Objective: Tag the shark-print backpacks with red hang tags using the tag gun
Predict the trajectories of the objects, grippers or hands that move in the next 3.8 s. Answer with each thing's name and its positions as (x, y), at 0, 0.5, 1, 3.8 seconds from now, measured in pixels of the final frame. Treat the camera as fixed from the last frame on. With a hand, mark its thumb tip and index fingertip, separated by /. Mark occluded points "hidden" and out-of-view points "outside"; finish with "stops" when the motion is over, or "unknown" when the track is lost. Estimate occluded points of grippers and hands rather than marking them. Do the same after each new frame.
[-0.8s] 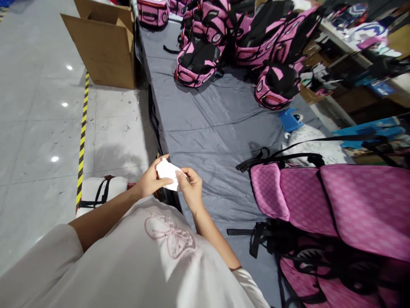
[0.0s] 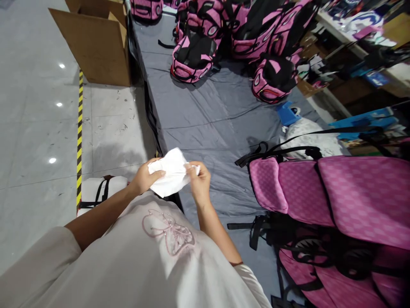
white tissue: (170, 173) (171, 178) (178, 178) (182, 181)
left hand: (168, 172)/(163, 161) (168, 169)/(163, 172) (166, 174)/(161, 182) (152, 175)/(157, 164)
right hand: (187, 164)/(187, 168) (186, 168)/(186, 171) (197, 169)/(194, 174) (185, 178)/(184, 180)

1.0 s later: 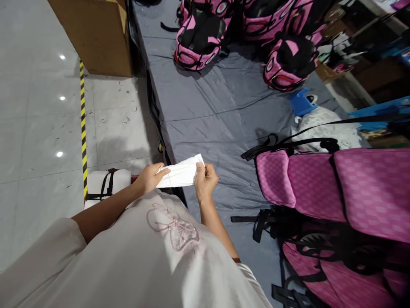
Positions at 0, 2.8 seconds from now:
left hand: (168, 168)/(163, 176) (154, 169)/(159, 158)
right hand: (200, 162)/(197, 168) (188, 172)/(187, 174)

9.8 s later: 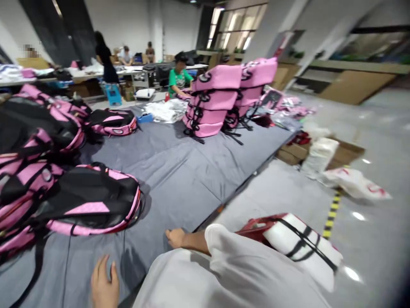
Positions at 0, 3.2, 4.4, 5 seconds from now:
orange tag gun: hidden (256, 180) (213, 159) (201, 162)
pink and black shark-print backpack: (90, 200) (90, 200) (161, 195) (171, 191)
left hand: (113, 263)/(110, 254) (266, 165)/(258, 169) (178, 201)/(164, 206) (161, 216)/(159, 213)
right hand: (173, 242)/(173, 237) (252, 188)/(247, 183) (216, 159)/(214, 167) unknown

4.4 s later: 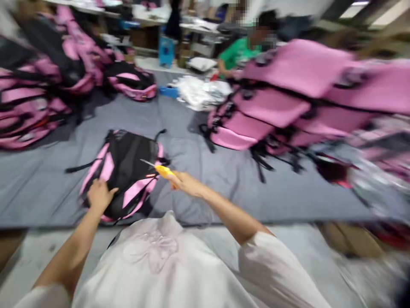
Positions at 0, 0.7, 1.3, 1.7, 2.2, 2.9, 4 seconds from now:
orange tag gun: (164, 172) (153, 166) (143, 161) (163, 161) (171, 176) (156, 180) (159, 220)
pink and black shark-print backpack: (123, 174) (118, 179) (112, 181) (114, 176) (120, 177) (123, 174) (121, 171)
left hand: (114, 189)/(101, 185) (93, 192)/(98, 188) (117, 191)/(114, 183) (137, 213)/(138, 199) (128, 193)/(131, 190) (128, 192)/(132, 195) (89, 192)/(94, 190)

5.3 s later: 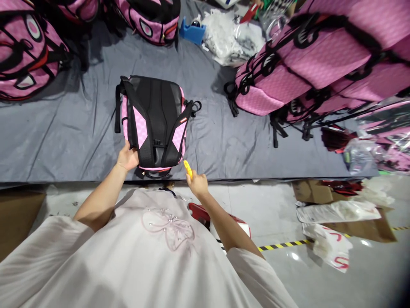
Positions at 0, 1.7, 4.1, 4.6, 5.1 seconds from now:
orange tag gun: (188, 169) (190, 188) hidden (206, 167) (198, 170)
pink and black shark-print backpack: (154, 122) (174, 124) (186, 126) (167, 130) (170, 134)
left hand: (128, 139)/(142, 143) (175, 181)/(173, 185) (190, 132)/(190, 135) (168, 117)/(166, 121) (184, 123)/(181, 126)
right hand: (188, 176)/(192, 176) (189, 192)/(187, 195) unknown

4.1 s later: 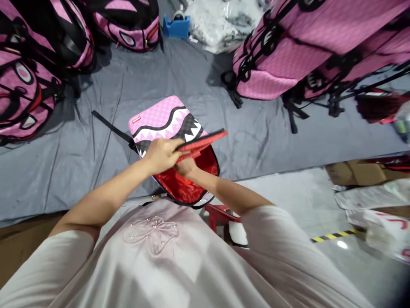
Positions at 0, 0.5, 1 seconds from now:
orange tag gun: hidden (210, 176) (201, 182)
pink and black shark-print backpack: (173, 147) (157, 150) (160, 156)
left hand: (179, 152)/(181, 154) (155, 137)/(155, 140) (172, 142)/(171, 144)

